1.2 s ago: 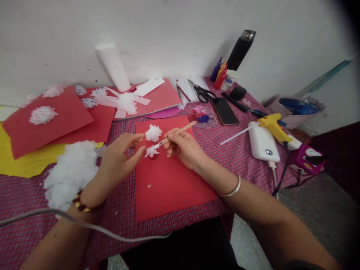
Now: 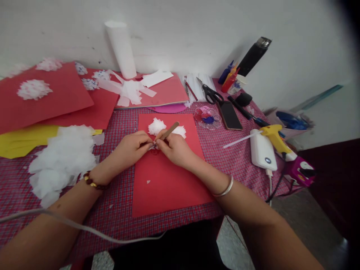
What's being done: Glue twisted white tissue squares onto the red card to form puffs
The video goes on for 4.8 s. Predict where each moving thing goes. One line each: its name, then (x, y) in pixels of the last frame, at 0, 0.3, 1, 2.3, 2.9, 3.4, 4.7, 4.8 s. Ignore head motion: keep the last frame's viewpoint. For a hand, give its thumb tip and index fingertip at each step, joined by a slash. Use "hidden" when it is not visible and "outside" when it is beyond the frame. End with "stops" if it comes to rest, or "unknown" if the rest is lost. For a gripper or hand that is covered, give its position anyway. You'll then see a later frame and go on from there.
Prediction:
wooden craft stick: (166, 134) (171, 132) (184, 130) (183, 139) (185, 137) (182, 131) (174, 135) (172, 136)
white tissue square: hidden hidden (92, 142) (148, 141) (152, 140) (154, 141) (152, 143) (152, 144)
left hand: (152, 143)/(152, 149) (152, 143)/(152, 149) (91, 147)/(99, 141) (150, 141)/(154, 139) (152, 139)/(151, 136) (153, 144)/(155, 144) (147, 143)/(152, 144) (148, 143)/(152, 145)
right hand: (158, 141)/(157, 144) (160, 138)/(159, 142) (170, 133)/(168, 137) (169, 139)/(160, 140) (169, 139)/(162, 135) (172, 134)/(166, 132) (165, 137)/(164, 145) (163, 138)/(162, 146)

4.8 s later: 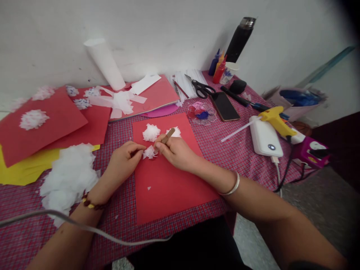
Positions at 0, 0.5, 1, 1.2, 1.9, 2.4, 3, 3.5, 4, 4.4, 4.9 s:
wooden craft stick: (165, 140) (159, 141) (174, 134) (168, 139) (169, 138) (169, 139) (170, 139) (168, 142) (169, 140) (171, 142) (174, 131)
white tissue square: hidden hidden hidden hidden (110, 166) (119, 167) (129, 157) (139, 156) (141, 154) (149, 154) (158, 153)
left hand: (143, 151)/(149, 151) (143, 152)/(148, 153) (141, 152)/(147, 146) (123, 166)/(129, 153) (89, 155)/(90, 160) (113, 179)/(119, 175) (126, 158)/(122, 162) (133, 154)/(134, 157) (139, 156)/(135, 152) (143, 166)/(149, 163) (154, 147)/(156, 149)
right hand: (156, 145)/(157, 152) (152, 144)/(154, 151) (164, 133)/(164, 142) (162, 136)/(162, 144) (161, 137)/(161, 144) (161, 136)/(161, 145) (164, 135)/(161, 141) (159, 141)/(157, 147) (160, 140)/(158, 144) (161, 135)/(155, 147) (163, 133)/(163, 143)

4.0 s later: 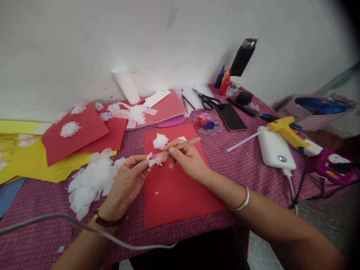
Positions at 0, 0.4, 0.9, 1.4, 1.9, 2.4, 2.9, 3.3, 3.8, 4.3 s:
wooden craft stick: (175, 149) (177, 150) (180, 140) (171, 147) (180, 140) (179, 140) (181, 140) (179, 141) (173, 144) (183, 139)
white tissue square: (151, 160) (158, 160) (166, 159) (163, 160) (163, 160) (163, 160) (169, 160) (167, 160) (164, 162) hidden
left hand: (150, 162)/(146, 158) (152, 170)/(158, 168) (163, 154)/(165, 156) (151, 154)/(155, 155) (151, 155)/(154, 157) (126, 154)/(128, 155) (164, 163)/(166, 161) (160, 158)/(160, 161) (159, 156)/(157, 162) (147, 150)/(148, 155)
right hand: (168, 148)/(166, 151) (169, 144)/(164, 154) (171, 142)/(171, 151) (164, 155)/(165, 159) (168, 146)/(168, 152) (171, 144)/(172, 150) (172, 144)/(173, 148) (170, 147)/(170, 153) (165, 152)/(164, 155) (173, 142)/(173, 148)

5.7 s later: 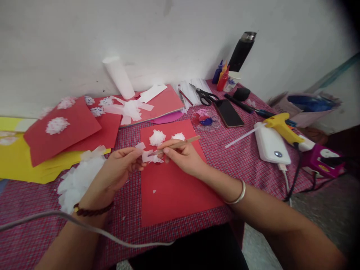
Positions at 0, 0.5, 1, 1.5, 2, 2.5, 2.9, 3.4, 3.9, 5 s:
wooden craft stick: (175, 146) (176, 142) (176, 143) (178, 141) (180, 135) (178, 138) (180, 136) (179, 137) (179, 137) (172, 140)
white tissue square: (147, 156) (147, 152) (150, 151) (153, 153) (161, 158) (158, 157) (161, 156) (161, 156) (162, 156) hidden
left hand: (146, 151)/(143, 158) (144, 146)/(143, 153) (150, 152)/(146, 152) (151, 153)/(150, 154) (158, 162)/(161, 162) (154, 157)/(156, 159) (157, 161)/(163, 161) (156, 156)/(157, 159) (160, 158)/(159, 162) (153, 147)/(154, 157)
right hand: (163, 149)/(157, 151) (168, 143)/(165, 143) (164, 145)/(161, 146) (165, 143)/(162, 144) (171, 134)/(171, 141) (167, 142)/(170, 148) (169, 137)/(171, 144) (168, 139)/(170, 146) (169, 139)/(171, 146) (162, 146)/(165, 151)

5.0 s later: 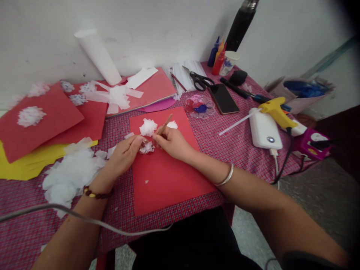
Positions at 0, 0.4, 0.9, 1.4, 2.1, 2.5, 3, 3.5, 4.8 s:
wooden craft stick: (163, 129) (171, 125) (169, 126) (172, 124) (166, 132) (167, 130) (167, 130) (167, 132) (172, 125)
white tissue square: (129, 137) (129, 137) (129, 137) (129, 141) (136, 142) (136, 141) (137, 141) (141, 141) (157, 144)
left hand: (142, 136)/(145, 147) (99, 136)/(103, 130) (128, 138)/(128, 137) (127, 138)/(122, 138) (136, 139)/(131, 136) (135, 139)/(130, 133) (132, 135)/(131, 132) (141, 142)/(137, 139) (151, 148)/(151, 150)
right hand: (153, 135)/(156, 141) (160, 125)/(163, 133) (158, 128)/(162, 137) (160, 126)/(162, 131) (155, 136)/(152, 136) (156, 132)/(153, 134) (156, 131)/(153, 133) (155, 131)/(151, 137) (162, 130)/(164, 133)

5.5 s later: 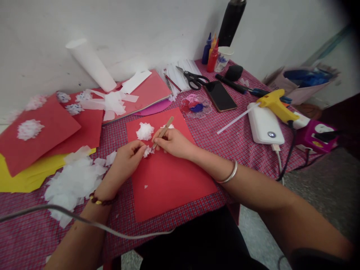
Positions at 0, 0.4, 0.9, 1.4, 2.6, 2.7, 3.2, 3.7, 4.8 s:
wooden craft stick: (163, 133) (168, 126) (168, 128) (167, 129) (160, 136) (160, 137) (160, 137) (162, 131) (165, 129)
white tissue square: (111, 157) (111, 157) (111, 157) (116, 156) (128, 152) (129, 152) (131, 148) (139, 149) (149, 150)
left hand: (147, 147)/(145, 155) (119, 143)/(118, 148) (114, 158)/(117, 149) (120, 152)/(118, 156) (134, 153)/(134, 146) (134, 153)/(133, 146) (134, 147)/(131, 147) (139, 151)/(139, 153) (146, 151)/(144, 154)
right hand: (154, 140)/(155, 145) (159, 131)/(158, 136) (159, 132)/(158, 137) (157, 133)/(158, 138) (149, 140)/(145, 142) (149, 140)/(145, 142) (147, 142)/(145, 141) (151, 137)/(145, 136) (156, 133)/(156, 140)

